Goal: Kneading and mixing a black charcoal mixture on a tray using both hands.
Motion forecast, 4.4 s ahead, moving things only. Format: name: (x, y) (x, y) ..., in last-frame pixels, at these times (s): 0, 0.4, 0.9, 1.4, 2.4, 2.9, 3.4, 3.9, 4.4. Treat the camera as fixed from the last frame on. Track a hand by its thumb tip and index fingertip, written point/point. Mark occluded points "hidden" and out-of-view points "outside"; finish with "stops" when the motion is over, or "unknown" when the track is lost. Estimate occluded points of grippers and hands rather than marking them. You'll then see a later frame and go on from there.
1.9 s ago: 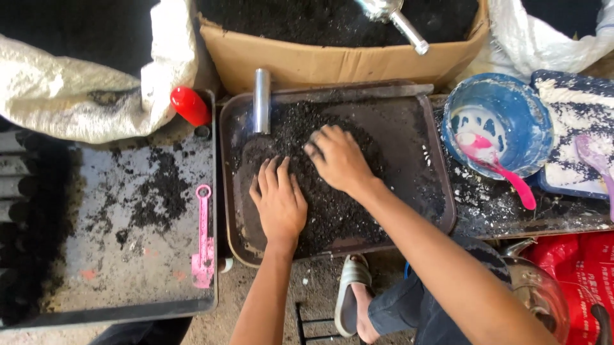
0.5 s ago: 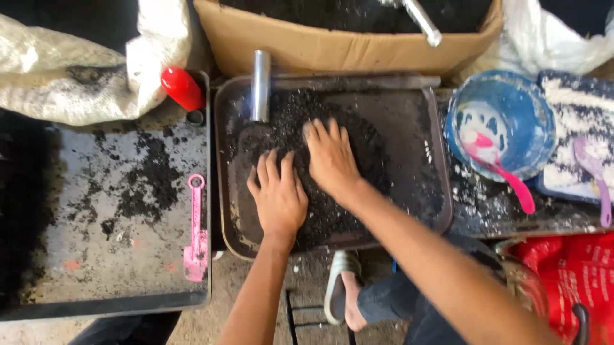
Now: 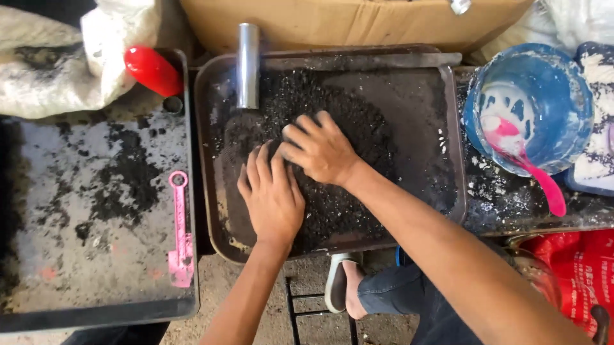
black charcoal mixture: (321, 153) (314, 156) (318, 151) (312, 153) (307, 157) (316, 157) (317, 157) (320, 158) (328, 160)
left hand: (287, 166)/(281, 156) (280, 166)/(270, 151) (262, 170)/(262, 149) (259, 173)/(258, 151) (294, 172)/(275, 146) (294, 171)/(283, 151) stops
right hand: (283, 153)/(286, 150) (273, 149)/(275, 144) (279, 161)/(284, 155) (271, 155)/(272, 152) (321, 185)/(327, 167) (307, 165)/(306, 150) (328, 159)/(327, 157) (323, 179)/(320, 172) (366, 142)/(368, 132)

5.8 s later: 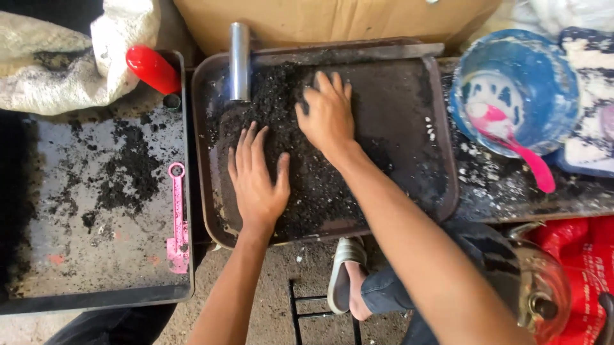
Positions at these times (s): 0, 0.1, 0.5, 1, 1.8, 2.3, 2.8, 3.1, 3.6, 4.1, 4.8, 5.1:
left hand: (287, 154)/(266, 128) (285, 154)/(264, 130) (282, 155)/(262, 132) (282, 152)/(263, 133) (279, 149)/(265, 129) (281, 158)/(260, 134) (279, 154)/(262, 134) (282, 154)/(265, 133) (283, 150)/(263, 133) (268, 156)/(258, 135) (256, 156)/(254, 136) (247, 160)/(251, 140)
right hand: (299, 107)/(308, 102) (297, 95)/(305, 96) (322, 154)/(332, 119) (340, 149)/(347, 144) (302, 132)/(317, 137) (294, 107)/(307, 114) (312, 147)/(322, 142) (303, 143)/(309, 137) (326, 120)/(335, 121) (290, 158)/(292, 133) (285, 162)/(289, 142) (274, 168)/(276, 148)

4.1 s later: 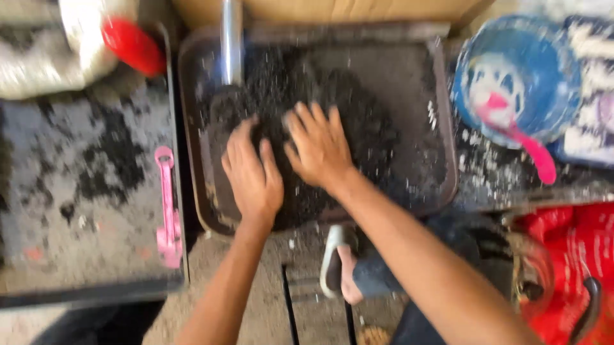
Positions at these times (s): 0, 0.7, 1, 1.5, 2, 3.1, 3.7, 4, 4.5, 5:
black charcoal mixture: (309, 129) (305, 129) (303, 129) (290, 126) (295, 126) (298, 129) (293, 130) (287, 130) (294, 129) (319, 119)
left hand: (266, 143)/(254, 120) (252, 143)/(250, 121) (243, 148)/(247, 126) (234, 149)/(241, 127) (236, 142)/(243, 122) (241, 143)/(248, 125) (229, 148)/(239, 129) (225, 149)/(230, 127) (239, 144)/(229, 125) (314, 127)/(291, 81)
right hand: (287, 145)/(289, 118) (282, 149)/(286, 128) (271, 156)/(272, 134) (263, 163)/(249, 142) (308, 168)/(312, 150) (288, 136)/(277, 119) (263, 162)/(263, 139) (254, 163)/(247, 140) (267, 159)/(256, 137) (385, 74)/(372, 76)

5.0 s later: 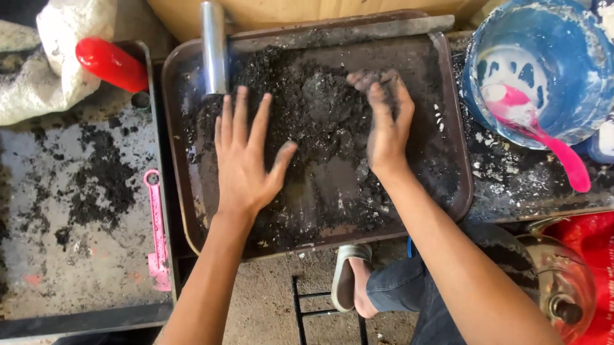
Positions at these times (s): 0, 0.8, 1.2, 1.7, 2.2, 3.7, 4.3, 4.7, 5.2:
black charcoal mixture: (302, 134) (288, 135) (281, 137) (288, 147) (307, 152) stops
left hand: (296, 143)/(270, 95) (301, 117)/(292, 104) (288, 106)/(283, 125) (296, 98)/(279, 64) (276, 113)/(258, 88) (281, 156)/(272, 136) (282, 158)/(272, 141) (282, 155)/(275, 140) (283, 156)/(277, 143)
right hand: (370, 82)/(358, 84) (300, 148)/(307, 106) (293, 145)/(300, 129) (303, 160)/(301, 114) (420, 143)/(420, 115) (413, 147)/(419, 131) (404, 156)/(398, 134) (376, 158)/(374, 148) (372, 152)/(371, 142)

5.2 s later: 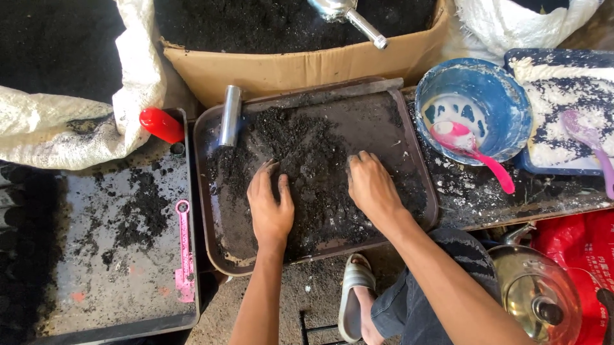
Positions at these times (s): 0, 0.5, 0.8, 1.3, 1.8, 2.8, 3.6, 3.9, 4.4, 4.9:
left hand: (283, 177)/(278, 169) (283, 176)/(276, 167) (281, 176)/(277, 167) (282, 175)/(276, 166) (283, 176)/(276, 167) (285, 176)/(275, 167) (280, 177)/(269, 168) (279, 176)/(269, 169) (281, 177)/(268, 163) (285, 176)/(269, 158)
right hand: (351, 174)/(351, 167) (311, 153)/(307, 151) (309, 163)/(311, 155) (309, 160)/(313, 158) (313, 174)/(313, 166) (314, 164)/(307, 154) (298, 177)/(299, 148) (297, 176)/(298, 147) (298, 176)/(299, 148) (296, 171)/(298, 144)

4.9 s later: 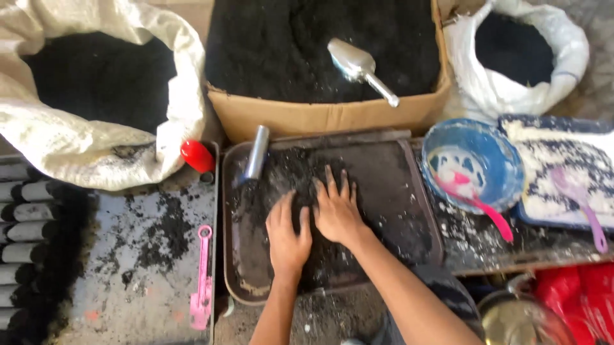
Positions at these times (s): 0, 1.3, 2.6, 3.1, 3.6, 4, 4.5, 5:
black charcoal mixture: (307, 206) (310, 206) (320, 212) (320, 208) (314, 209) (308, 208) (304, 208) (302, 207)
left hand: (307, 210)/(294, 193) (304, 209)/(301, 204) (322, 223)/(318, 204) (319, 231)/(319, 204) (303, 224)/(306, 201) (297, 219)/(302, 199) (282, 210)/(297, 199) (274, 202)/(290, 195)
right hand: (315, 206)/(317, 182) (310, 220)/(305, 202) (380, 265)/(374, 198) (338, 230)/(355, 191) (330, 268)/(346, 195) (335, 277)/(338, 201) (299, 271)/(310, 202) (292, 242)/(296, 190)

